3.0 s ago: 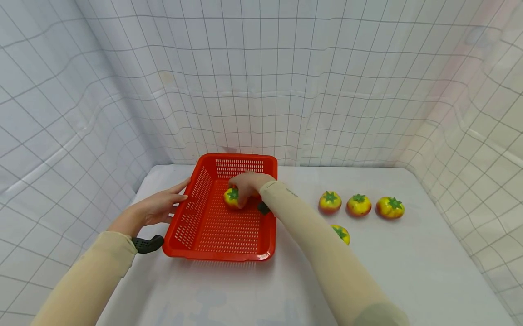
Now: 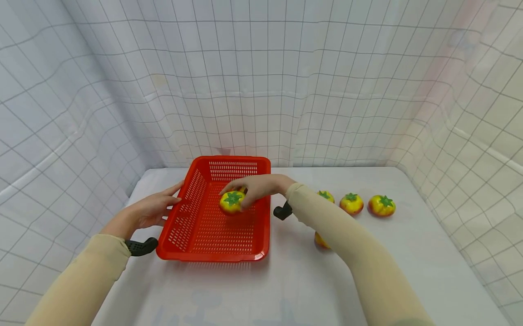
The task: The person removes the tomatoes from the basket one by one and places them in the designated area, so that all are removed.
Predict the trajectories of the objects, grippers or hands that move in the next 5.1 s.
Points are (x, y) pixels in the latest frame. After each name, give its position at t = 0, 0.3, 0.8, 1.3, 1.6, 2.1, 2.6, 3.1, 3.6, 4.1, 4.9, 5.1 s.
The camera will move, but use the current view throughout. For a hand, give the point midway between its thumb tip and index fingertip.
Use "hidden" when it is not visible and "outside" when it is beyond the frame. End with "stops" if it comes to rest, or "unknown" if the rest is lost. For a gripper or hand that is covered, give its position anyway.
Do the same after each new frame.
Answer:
yellow-red tomato with green stem: (233, 202) (236, 201) (246, 193) (264, 190) (279, 188) (298, 191) (317, 198) (335, 206) (348, 213) (360, 227) (360, 232) (360, 232)
right hand: (225, 202) (228, 202) (237, 194) (256, 189) (270, 188) (288, 190) (308, 196) (326, 204) (339, 212) (351, 226) stops

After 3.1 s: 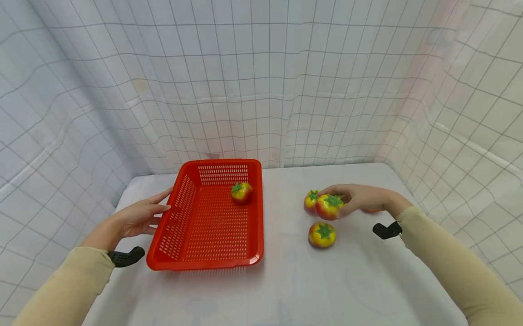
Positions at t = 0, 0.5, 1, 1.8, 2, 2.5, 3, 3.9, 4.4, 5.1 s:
yellow-red tomato with green stem: (329, 206) (342, 213) (354, 226) (355, 230) stops
right hand: (320, 205) (333, 212) (346, 225) stops

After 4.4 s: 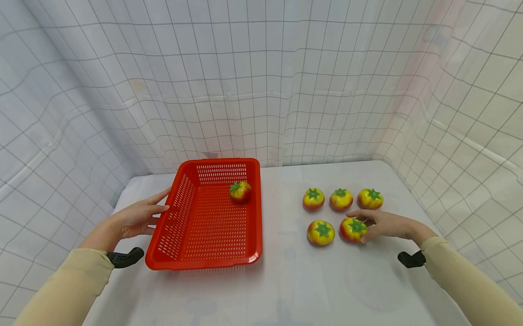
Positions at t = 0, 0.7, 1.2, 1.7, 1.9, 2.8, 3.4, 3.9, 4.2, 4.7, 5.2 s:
right hand: (346, 226) (363, 224) (350, 206) (308, 196) (295, 195) (244, 177) (228, 179) (226, 184) (227, 186) (228, 190) (228, 192)

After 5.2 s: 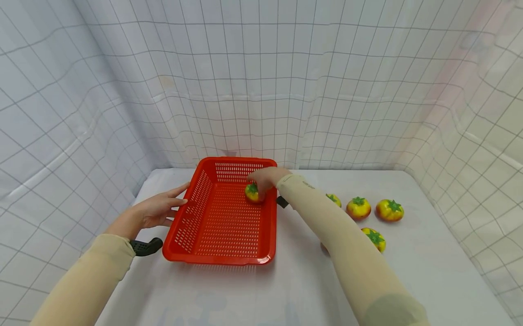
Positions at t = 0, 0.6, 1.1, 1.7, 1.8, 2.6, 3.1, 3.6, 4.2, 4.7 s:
yellow-red tomato with green stem: (255, 193) (254, 194) (249, 192) (246, 192) (245, 192) (252, 193) (263, 191) (282, 190) (303, 195) (321, 199)
right hand: (244, 190) (244, 193) (238, 191) (235, 192) (234, 192) (243, 195) (254, 191) (271, 191) (292, 195) (310, 199)

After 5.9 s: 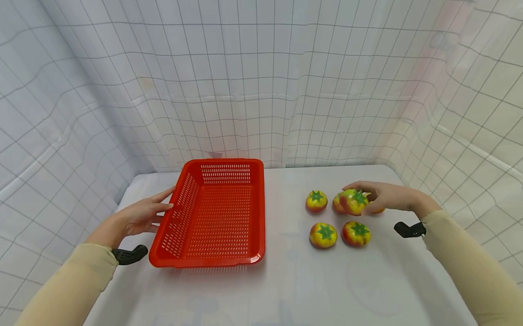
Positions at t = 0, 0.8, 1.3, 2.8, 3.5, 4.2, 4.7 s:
yellow-red tomato with green stem: (354, 202) (380, 215) (384, 226) (386, 230) stops
right hand: (345, 201) (370, 214) (375, 225) (376, 228) (376, 228) (379, 229) (384, 228)

